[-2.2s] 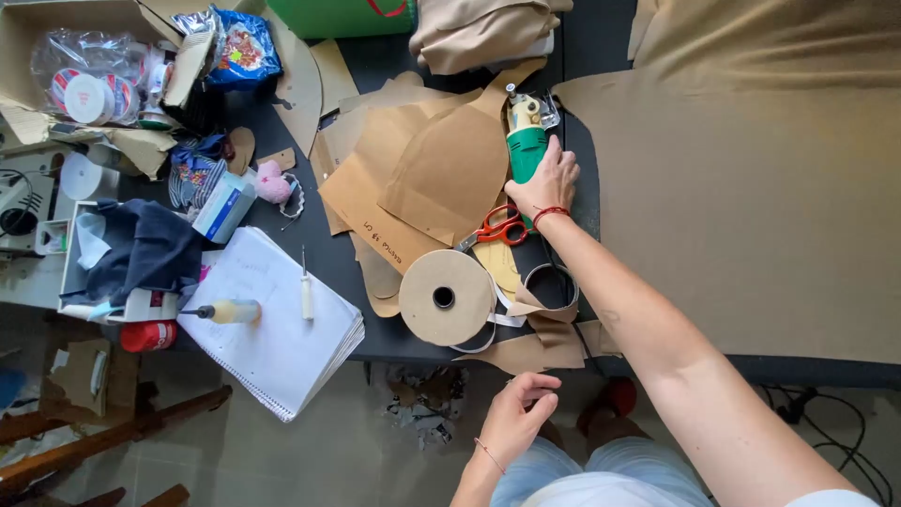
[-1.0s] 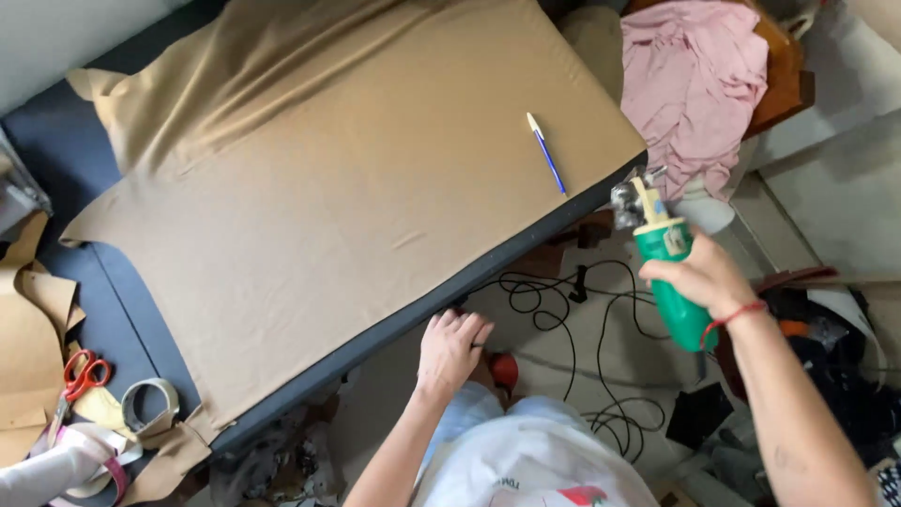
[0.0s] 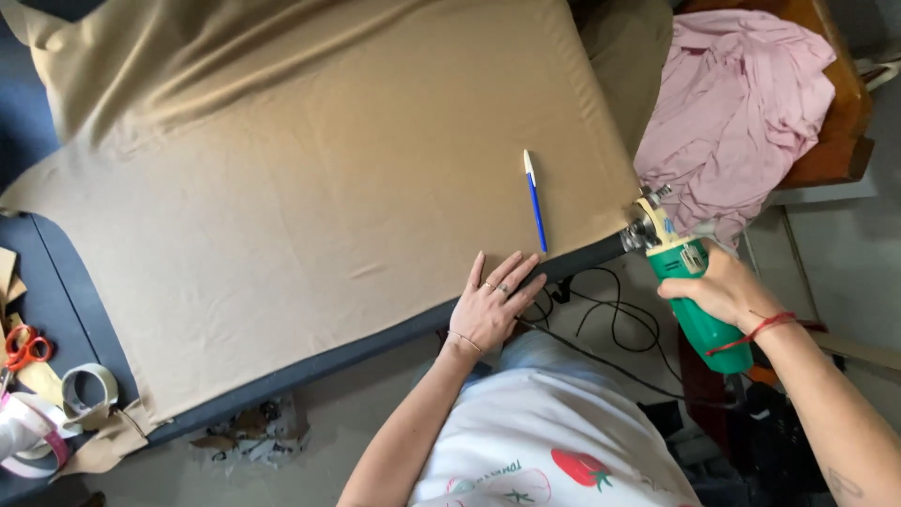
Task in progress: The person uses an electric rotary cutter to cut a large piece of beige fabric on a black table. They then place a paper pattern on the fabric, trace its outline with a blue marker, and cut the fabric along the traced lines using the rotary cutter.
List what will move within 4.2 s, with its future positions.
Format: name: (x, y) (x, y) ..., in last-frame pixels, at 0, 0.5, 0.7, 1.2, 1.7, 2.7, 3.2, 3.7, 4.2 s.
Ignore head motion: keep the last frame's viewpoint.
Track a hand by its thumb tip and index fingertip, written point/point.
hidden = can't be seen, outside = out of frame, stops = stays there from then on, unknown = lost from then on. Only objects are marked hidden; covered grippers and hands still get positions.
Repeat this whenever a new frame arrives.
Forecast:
green electric rotary cutter: (687, 279) (663, 239) (650, 219) (617, 151) (593, 69) outside outside outside (386, 2)
left hand: (519, 303)/(546, 276) (509, 300)/(542, 276) (507, 296)/(539, 277) (516, 293)/(532, 279) (522, 288)/(511, 292) (542, 289)/(546, 291) (554, 267)/(560, 248) (524, 260)/(530, 259) (464, 268)/(477, 273)
right hand: (664, 290)/(674, 263) (640, 251)/(656, 243) (626, 229)/(640, 216) (590, 161)/(610, 156) (569, 90)/(582, 83) (559, 7)/outside outside outside (410, 16)/(392, 12)

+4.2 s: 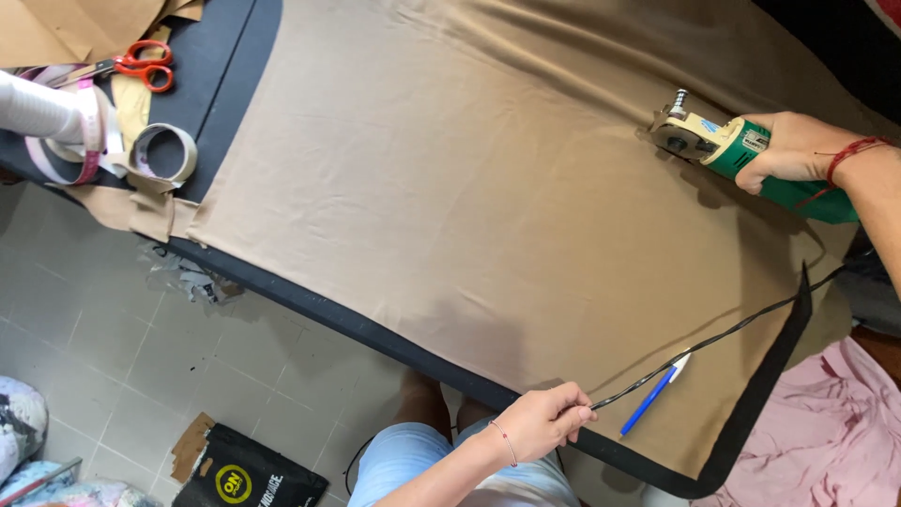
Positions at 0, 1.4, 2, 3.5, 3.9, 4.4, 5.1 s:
green electric rotary cutter: (746, 155) (523, 35) outside (455, 3) (480, 11) outside outside
left hand: (586, 410)/(587, 422) (439, 336)/(440, 344) (389, 307)/(390, 314) (370, 29)/outside (348, 19)/outside (326, 10)/(333, 20) (337, 12)/(351, 15)
right hand: (755, 189)/(735, 162) (520, 67)/(515, 48) (438, 17)/outside (450, 37)/(455, 14) (473, 43)/(475, 22) (413, 5)/outside outside

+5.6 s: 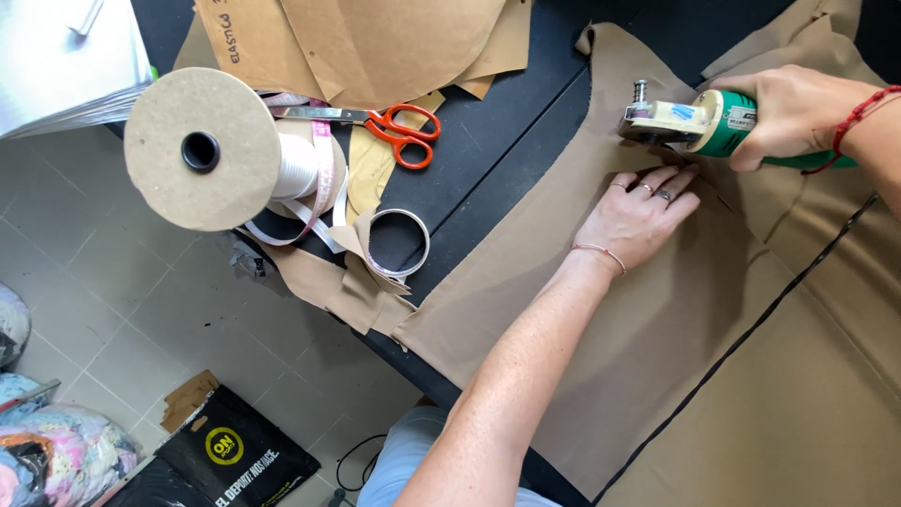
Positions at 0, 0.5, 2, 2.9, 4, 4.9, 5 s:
green electric rotary cutter: (725, 124) (655, 136) (339, 447) (380, 379) (478, 270) (546, 179) (551, 172)
beige fabric scrap with thin strip: (345, 289) (345, 289) (307, 258) (319, 262) (352, 258) (351, 265) (346, 264)
left hand: (666, 200)/(685, 200) (654, 227)/(686, 208) (366, 331)/(352, 339) (329, 341)/(334, 339) (304, 287)/(320, 302) (301, 292)/(294, 308) (302, 297)/(298, 307)
right hand: (744, 165)/(709, 118) (656, 191)/(659, 114) (313, 423)/(389, 434) (350, 344)/(402, 372) (452, 221)/(496, 258) (584, 127)/(546, 182) (596, 121)/(557, 175)

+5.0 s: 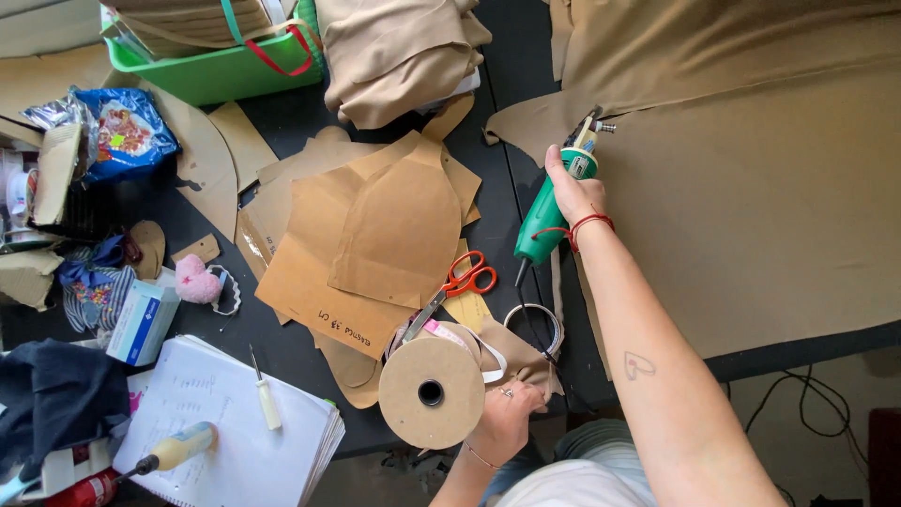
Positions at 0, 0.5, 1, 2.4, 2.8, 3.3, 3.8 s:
green electric rotary cutter: (560, 190) (574, 162) (762, 353) outside outside outside outside
beige fabric panel with rounded corners: (760, 218) (760, 218) (760, 218) (863, 224) (892, 209) outside outside
beige fabric scrap with thin strip: (521, 359) (525, 367) (534, 428) (504, 396) stops
left hand: (534, 393)/(538, 401) (550, 404)/(554, 410) outside (603, 342)/(584, 325) (681, 336)/(653, 302) outside outside
right hand: (551, 149)/(559, 188) (577, 119)/(587, 159) (753, 369)/(760, 354) outside outside outside outside

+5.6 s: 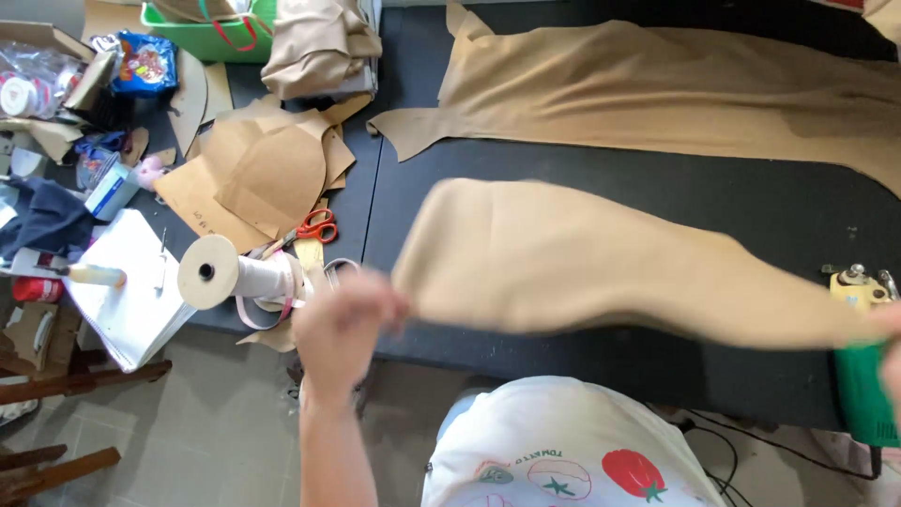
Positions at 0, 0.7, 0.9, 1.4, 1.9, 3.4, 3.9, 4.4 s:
blue and white pen: hidden (687, 310) (638, 283) (503, 141) (683, 207) hidden hidden hidden
beige fabric panel with rounded corners: (591, 268) (559, 299) (562, 299) (435, 197) (315, 61) stops
long beige fabric sheet: (662, 96) (662, 96) (662, 96) (662, 96) (616, 90) (543, 61) (612, 199) (626, 222)
left hand: (390, 286)/(397, 311) (458, 331)/(437, 323) (481, 312)/(469, 312) (377, 146)/(365, 130) (405, 101)/(410, 88) (214, 80)/(219, 48) (399, 278)/(395, 274) (419, 252)/(418, 232)

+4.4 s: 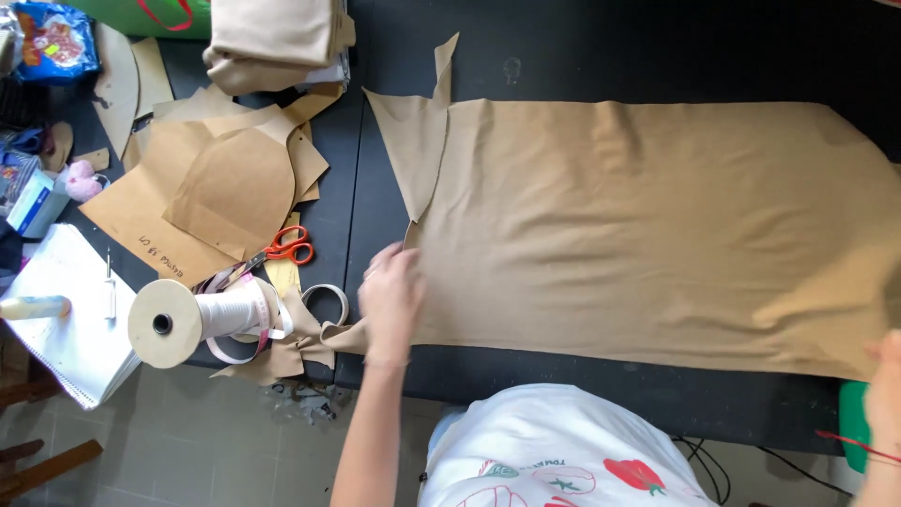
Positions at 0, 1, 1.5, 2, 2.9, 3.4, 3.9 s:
blue and white pen: hidden (708, 207) (855, 143) (723, 197) (523, 376) (347, 257) (300, 180)
long beige fabric sheet: (641, 232) (571, 207) (620, 214) (378, 220) stops
brown paper pattern with handwritten label: (144, 211) (144, 211) (144, 211) (144, 211) (144, 211) (144, 211) (115, 205)
left hand: (419, 278)/(417, 256) (376, 150)/(372, 133) (389, 97)/(380, 99) (591, 221)/(576, 178) (388, 374)/(377, 358) (97, 307)/(97, 296) (82, 256)/(85, 249)
right hand: (892, 328)/(845, 334) (697, 200)/(690, 183) (842, 137)/(843, 120) (713, 182)/(714, 167) (511, 385)/(487, 354) (320, 244)/(324, 242) (278, 181)/(297, 180)

